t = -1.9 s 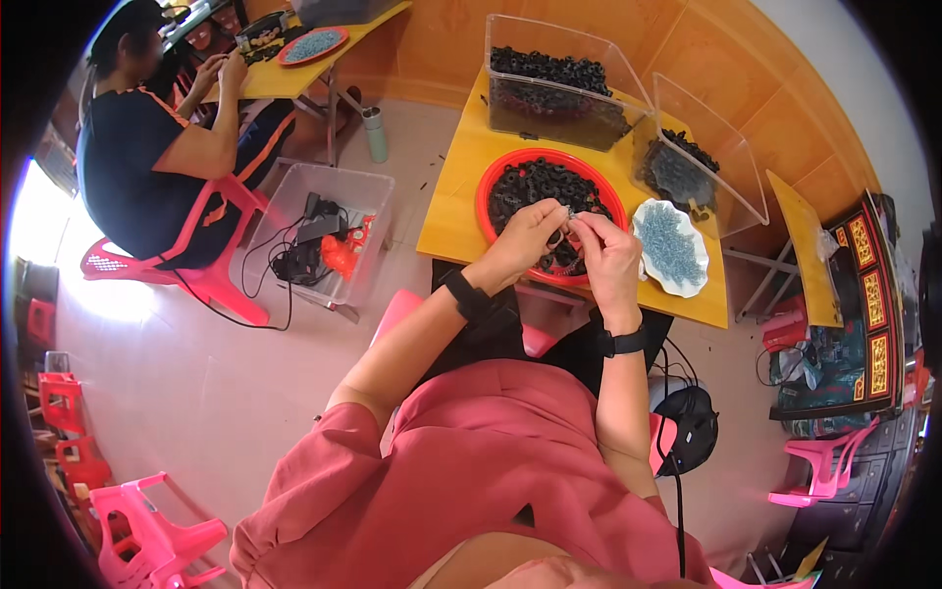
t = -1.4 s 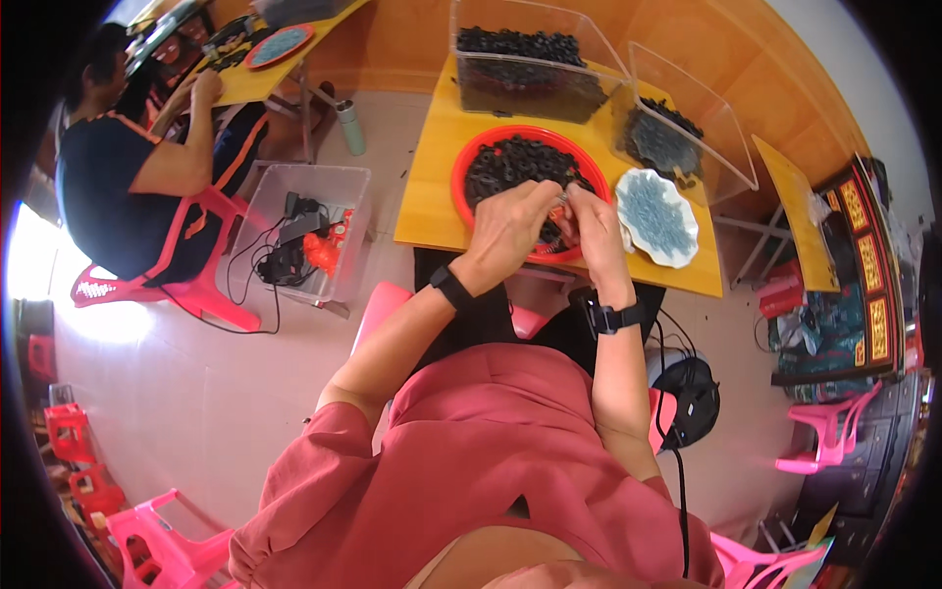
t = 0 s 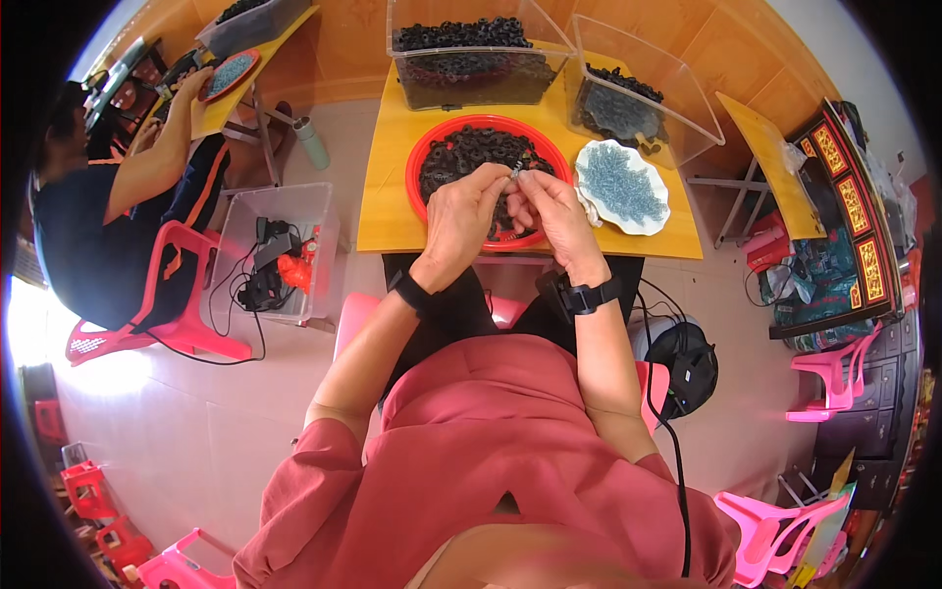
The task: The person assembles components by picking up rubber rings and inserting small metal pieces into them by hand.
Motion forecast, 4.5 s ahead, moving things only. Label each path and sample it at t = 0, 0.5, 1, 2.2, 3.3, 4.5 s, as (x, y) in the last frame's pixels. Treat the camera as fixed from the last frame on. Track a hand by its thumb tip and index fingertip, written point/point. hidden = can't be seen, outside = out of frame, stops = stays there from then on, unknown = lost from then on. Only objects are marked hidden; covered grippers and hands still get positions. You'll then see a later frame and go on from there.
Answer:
tangled bunch of small metal springs: (515, 174) (511, 180) (504, 179) (505, 191) stops
left hand: (501, 180)/(504, 172) (499, 176)/(498, 170) (493, 174)/(497, 183) (440, 144)/(484, 148) (419, 150)/(433, 144) (419, 152)/(431, 145)
right hand: (523, 175)/(509, 192) (521, 175)/(515, 189) (510, 184)/(505, 196) (517, 194)/(521, 194) stops

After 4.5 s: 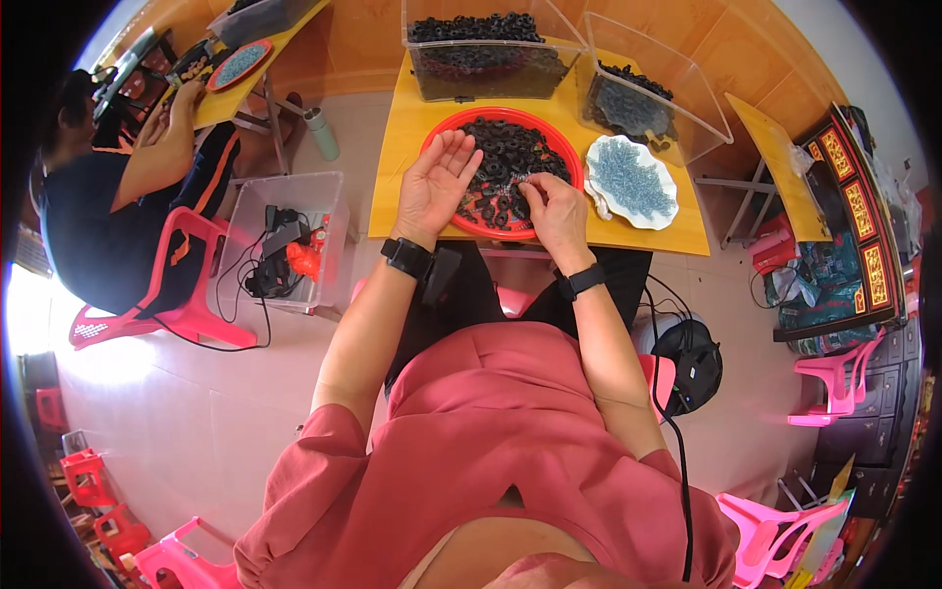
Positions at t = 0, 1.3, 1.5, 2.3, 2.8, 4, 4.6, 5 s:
left hand: (433, 141)/(445, 134) (434, 140)/(451, 134) (444, 139)/(457, 133) (346, 100)/(351, 91) (190, 96)/(191, 91) (424, 168)/(432, 163) stops

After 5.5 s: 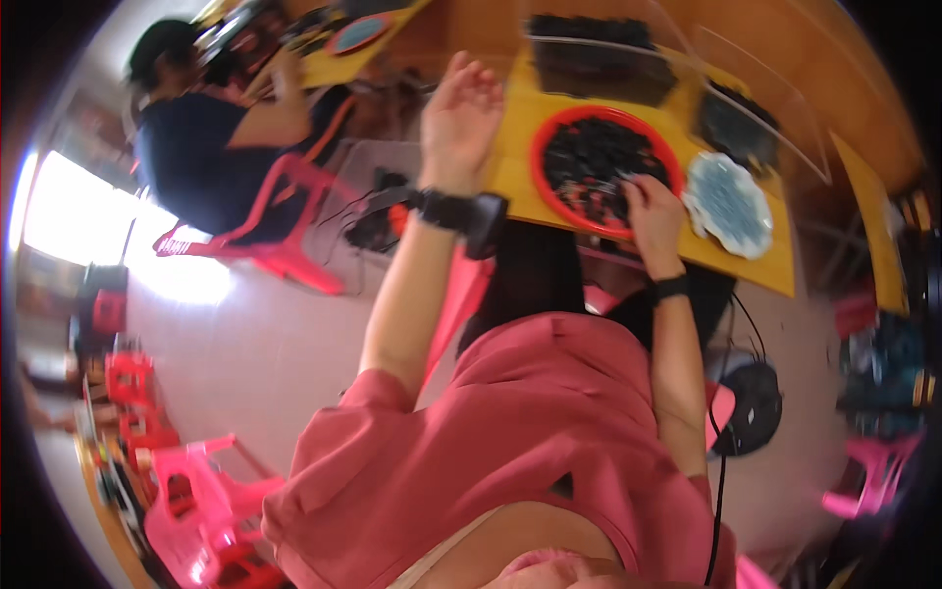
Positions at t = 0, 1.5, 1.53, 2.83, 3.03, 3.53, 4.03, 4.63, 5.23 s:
tangled bunch of small metal springs: (624, 177) (636, 190) (635, 188) (593, 186) (590, 181) (592, 176) (590, 176) (592, 188) (601, 186)
left hand: (462, 75)/(462, 59) (626, 191)/(625, 185) (624, 192)/(624, 185) (584, 181)/(586, 196) (580, 175)/(581, 199) (575, 166)/(580, 182) (576, 172)/(582, 173) (583, 184)/(586, 188) (566, 168)/(564, 148)
right hand: (628, 184)/(631, 182) (641, 189)/(629, 211) (640, 191)/(628, 214) (603, 188)/(604, 202) (597, 195)/(601, 197) (605, 185)/(605, 179) (605, 173)/(604, 186) (602, 190)/(602, 194) (637, 173)/(639, 174)

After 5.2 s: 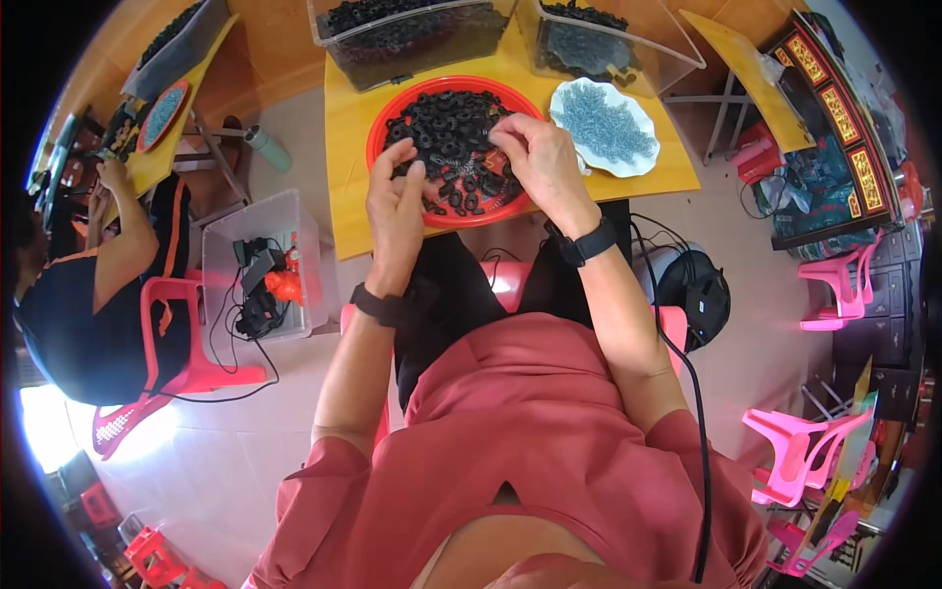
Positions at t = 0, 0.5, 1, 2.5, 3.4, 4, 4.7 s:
black rubber ring: hidden (425, 177) (433, 175) (415, 168) (455, 171) (426, 159) (429, 161)
left hand: (416, 167)/(407, 145) (436, 178)/(436, 163) (444, 177)/(440, 163) (424, 174)/(421, 152) (454, 183)/(453, 163) (426, 169)/(427, 148) (430, 169)/(433, 151)
right hand: (496, 138)/(498, 138) (503, 158)/(506, 158) (503, 158)/(515, 158) (484, 166)/(494, 162) (465, 174)/(462, 164) (496, 165)/(493, 155) (474, 171)/(478, 162)

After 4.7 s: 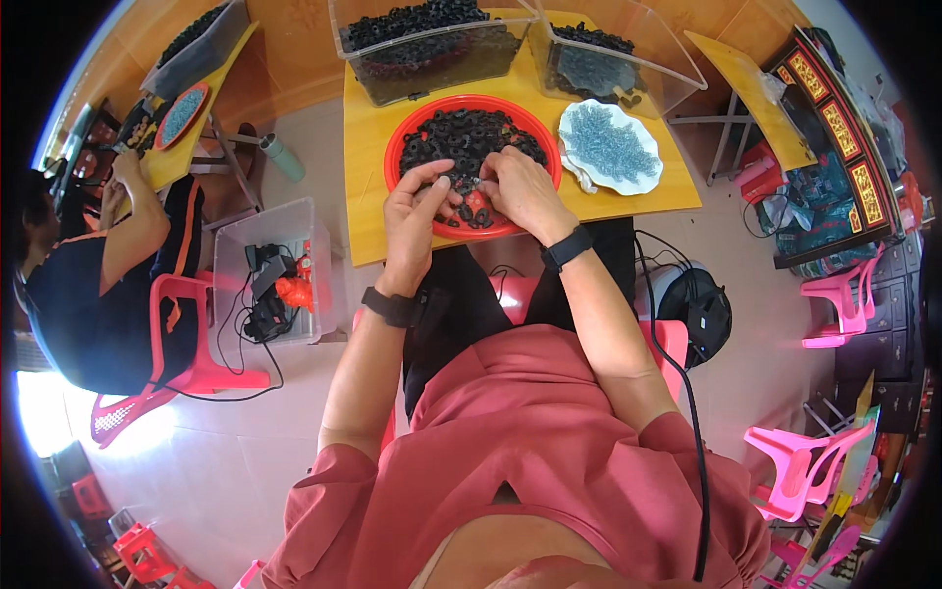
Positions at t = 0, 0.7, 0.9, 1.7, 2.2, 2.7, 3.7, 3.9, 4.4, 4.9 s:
black rubber ring: (445, 175) (460, 183) (456, 186) (456, 183) (460, 185) (458, 184) hidden hidden (464, 181) (472, 181)
left hand: (446, 182)/(449, 165) (462, 192)/(463, 176) (456, 189)/(458, 181) (452, 185)/(455, 179) (453, 186)/(458, 179) (457, 188)/(458, 181) (462, 193)/(462, 185) (465, 195)/(465, 188) (457, 191)/(454, 182) (467, 194)/(465, 186)
right hand: (486, 187)/(491, 179) (480, 184)/(484, 180) (475, 186)/(473, 181) (484, 169)/(480, 168) (471, 180)/(465, 190) (471, 181)/(465, 190) (472, 175)/(476, 202) (473, 179)/(475, 201) (476, 186)/(465, 179) (481, 184)/(471, 157)

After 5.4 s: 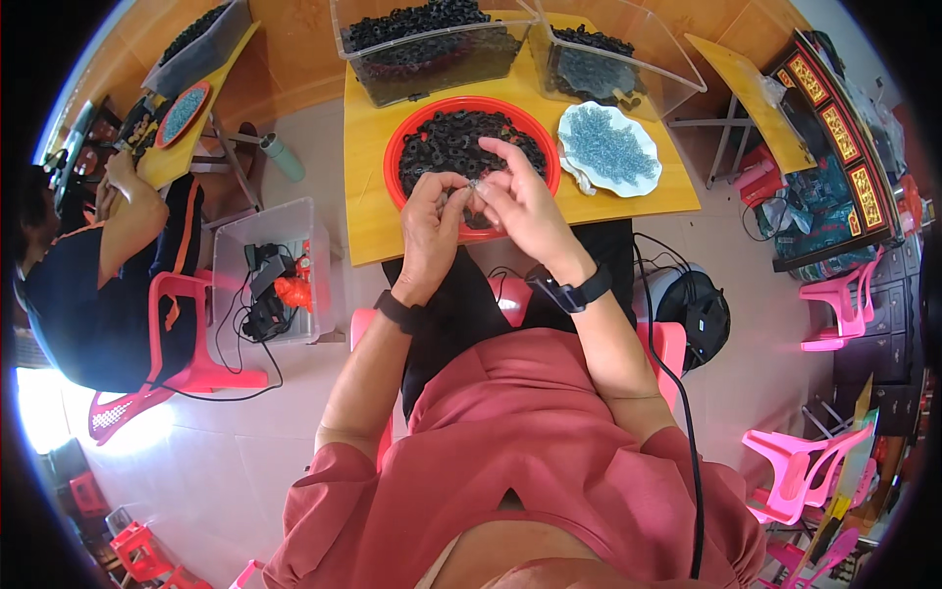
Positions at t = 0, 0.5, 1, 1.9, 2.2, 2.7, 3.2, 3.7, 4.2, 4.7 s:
black rubber ring: (471, 186) (468, 184) (460, 185) (457, 180) (456, 180) (464, 179) (447, 177) (437, 170) stops
left hand: (467, 194)/(467, 188) (465, 192)/(464, 188) (459, 193)/(456, 185) (453, 186)/(450, 167) (447, 182)/(446, 169) (453, 185)/(452, 175) (435, 181)/(437, 170) (422, 178)/(428, 160) stops
right hand: (482, 186)/(482, 143) (482, 196)/(479, 170) (468, 195)/(466, 186) (491, 176)/(481, 171) (487, 178)/(477, 171) (483, 178)/(477, 168) (496, 171)/(490, 151) (527, 176)/(526, 172) (504, 166)/(498, 167) (501, 166)/(504, 166)

